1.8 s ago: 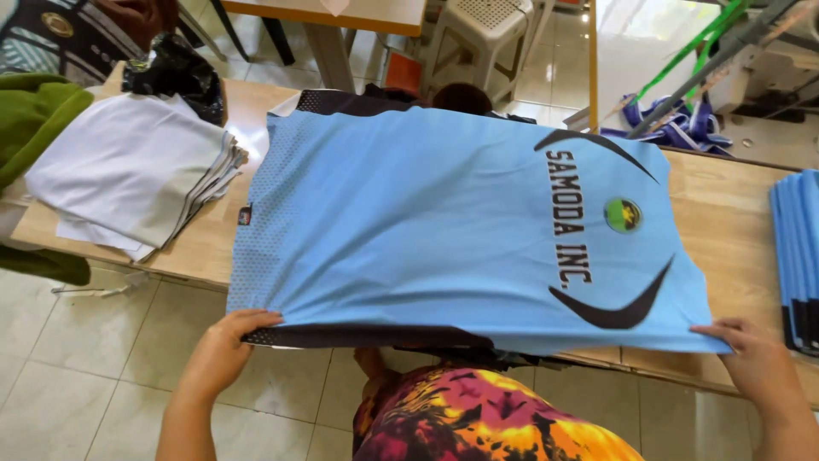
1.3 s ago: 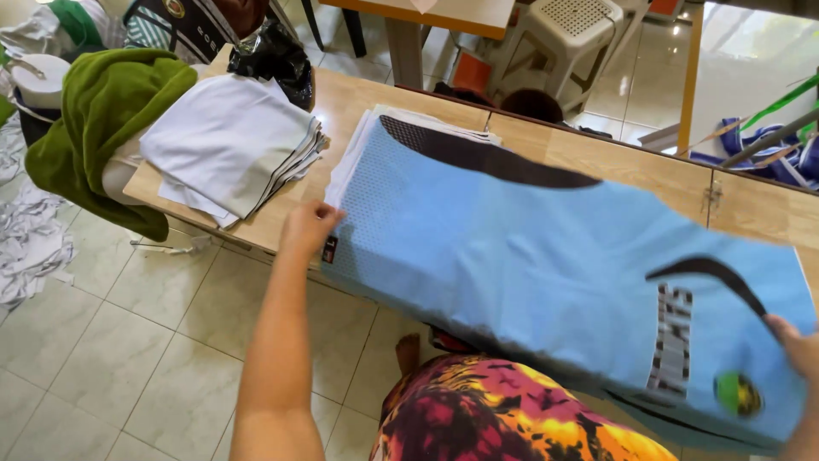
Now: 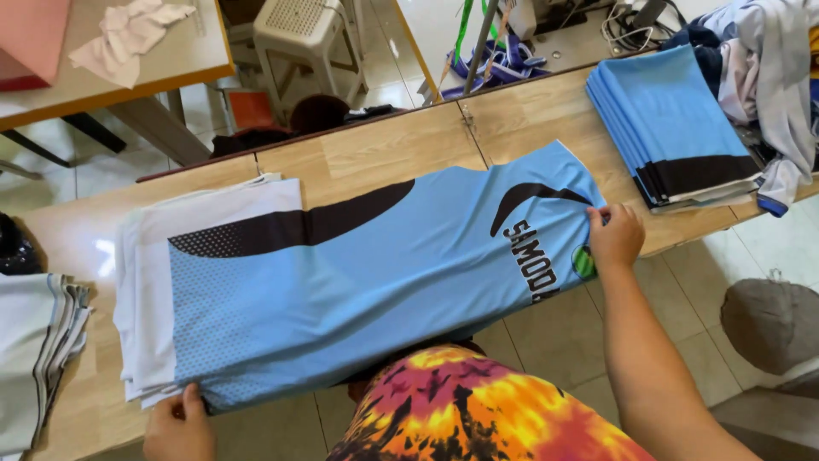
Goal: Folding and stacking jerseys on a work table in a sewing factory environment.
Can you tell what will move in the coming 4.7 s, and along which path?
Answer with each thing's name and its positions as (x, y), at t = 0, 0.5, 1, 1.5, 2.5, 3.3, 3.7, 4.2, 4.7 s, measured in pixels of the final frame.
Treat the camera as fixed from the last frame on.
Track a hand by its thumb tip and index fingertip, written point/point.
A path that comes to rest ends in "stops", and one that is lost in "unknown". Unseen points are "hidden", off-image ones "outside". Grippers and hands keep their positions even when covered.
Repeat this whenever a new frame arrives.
light blue jersey panel with SAMODA INC. lettering: (384, 288) (385, 286) (358, 284) (271, 103) (373, 237) (389, 255) (373, 261) stops
left hand: (191, 385)/(187, 400) (168, 343)/(156, 354) (83, 330)/(64, 301) outside (149, 388)/(153, 367) (153, 261)/(157, 247) (155, 250)/(153, 241) (150, 245)/(148, 240) (143, 240)/(143, 237)
right hand: (590, 208)/(600, 215) (600, 161)/(599, 152) (601, 118)/(615, 117) outside (606, 212)/(601, 193) (558, 170)/(551, 161) (556, 150)/(554, 138) (538, 136)/(531, 120) (539, 144)/(545, 140)

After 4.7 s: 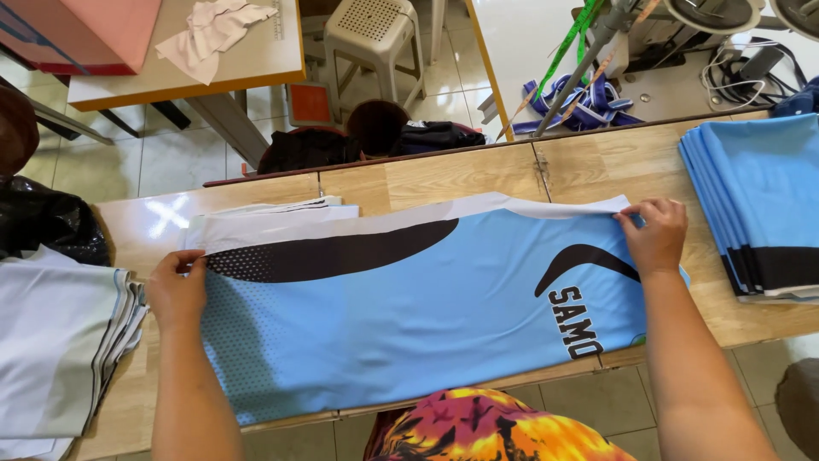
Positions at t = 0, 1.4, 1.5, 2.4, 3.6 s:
light blue jersey panel with SAMODA INC. lettering: (422, 314) (422, 306) (420, 301) (435, 290) (454, 276)
light blue jersey panel with black curves and white reverse: (58, 346) (58, 346) (58, 346) (58, 346) outside
left hand: (199, 259)/(200, 255) (190, 255)/(193, 250) (185, 251)/(189, 244) (252, 310)/(230, 287) (91, 391)/(85, 391)
right hand: (617, 213)/(626, 210) (637, 194)/(639, 194) (639, 187)/(639, 187) (617, 244)/(632, 222) unknown

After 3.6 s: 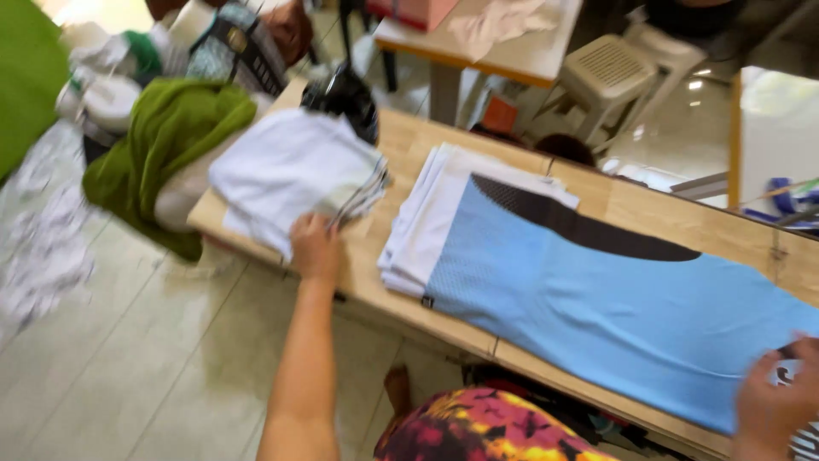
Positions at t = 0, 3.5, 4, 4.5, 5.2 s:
light blue jersey panel with black curves and white reverse: (294, 166) (673, 316) (649, 264) (668, 265) (688, 249)
left hand: (336, 227)/(333, 225) (426, 201)/(433, 197) (454, 159)/(444, 168) (465, 144)/(456, 156) (440, 230)/(431, 231)

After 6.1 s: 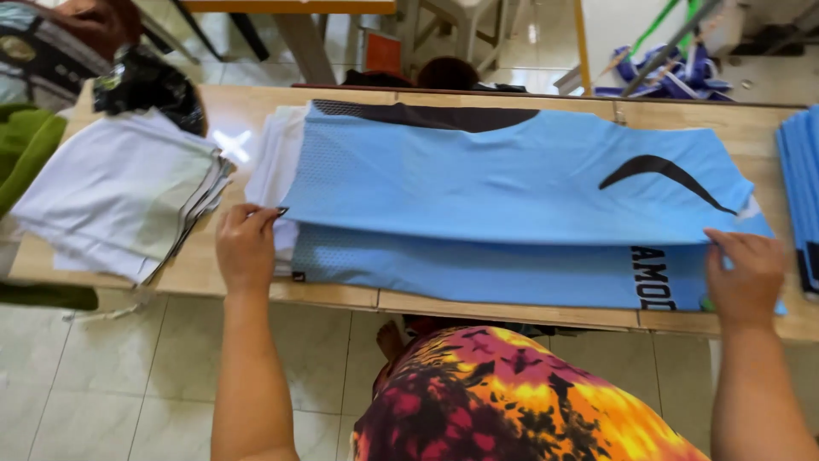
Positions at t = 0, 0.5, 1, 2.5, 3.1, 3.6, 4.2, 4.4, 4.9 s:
light blue jersey panel with SAMODA INC. lettering: (512, 275) (512, 275) (512, 275) (512, 275) hidden hidden (497, 218) (478, 209) (542, 184)
light blue jersey panel with black curves and white reverse: (512, 179) (490, 174) (503, 232) (512, 228) (513, 222) (508, 230) (511, 220) (500, 216) (545, 196)
left hand: (272, 217)/(276, 210) (254, 182)/(255, 182) (283, 284)/(285, 284) (286, 289)/(289, 281) (300, 274)/(286, 278) (299, 273)/(288, 270) (297, 260)/(291, 262) (276, 218)/(296, 214) (358, 110)/(331, 73)

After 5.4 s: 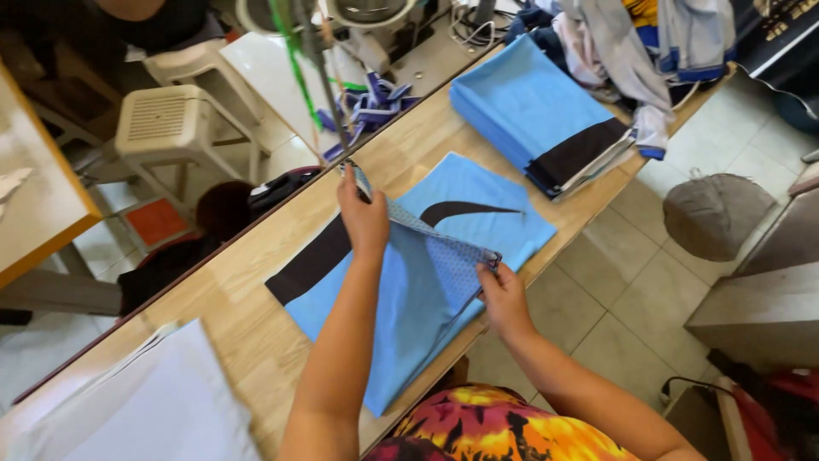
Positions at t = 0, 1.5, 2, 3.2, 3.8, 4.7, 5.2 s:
light blue jersey panel with SAMODA INC. lettering: (409, 282) (450, 267) (392, 283) (318, 322) (331, 318) (404, 307) (566, 75)
light blue jersey panel with black curves and white reverse: (409, 275) (423, 288) (312, 350) (299, 298) (301, 338) (395, 306) (574, 56)
left hand: (374, 193)/(346, 164) (388, 338)/(351, 335) (308, 355)/(304, 345) outside/(287, 450) (224, 326)/(214, 315) (327, 294)/(320, 257) (497, 29)/(512, 4)
right hand: (480, 267)/(476, 275) (316, 304)/(317, 302) (349, 248)/(325, 250) (431, 364)/(410, 362) (372, 252)/(369, 230) (472, 279)/(475, 242) (625, 124)/(650, 87)

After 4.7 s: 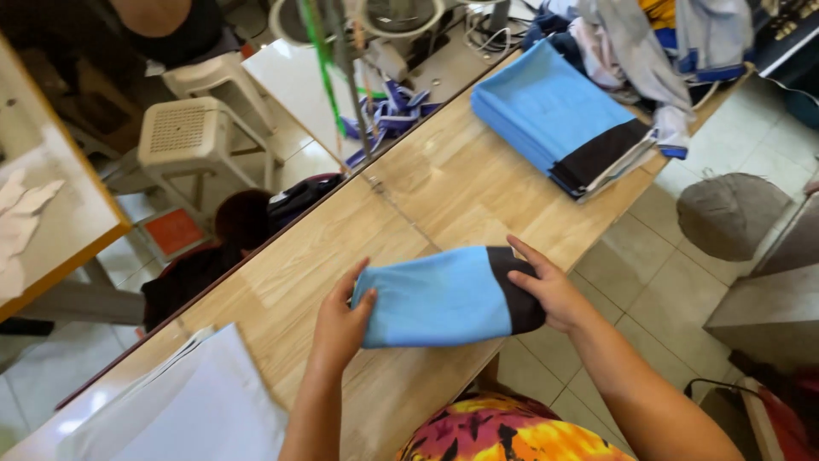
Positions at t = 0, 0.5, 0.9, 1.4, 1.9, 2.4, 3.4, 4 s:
light blue jersey panel with SAMODA INC. lettering: (448, 301) (611, 57) (573, 77) (575, 69) (552, 107) hidden hidden hidden
light blue jersey panel with black curves and white reverse: (448, 297) (611, 53) (572, 74) (574, 66) (550, 105) hidden hidden hidden
folded white fabric panel: (179, 410) (179, 410) (179, 410) (179, 410) (179, 410) (179, 410) (255, 410) (232, 434)
left hand: (373, 289)/(365, 253) (530, 30)/(544, 5) (505, 66)/(504, 52) (505, 65)/(492, 48) (336, 295)/(316, 283) (242, 448)/(216, 445) (161, 389)/(159, 378) (124, 394)/(120, 386)
right hand: (511, 273)/(511, 238) (657, 119)/(682, 82) (609, 134)/(622, 108) (590, 143)/(624, 107) unknown

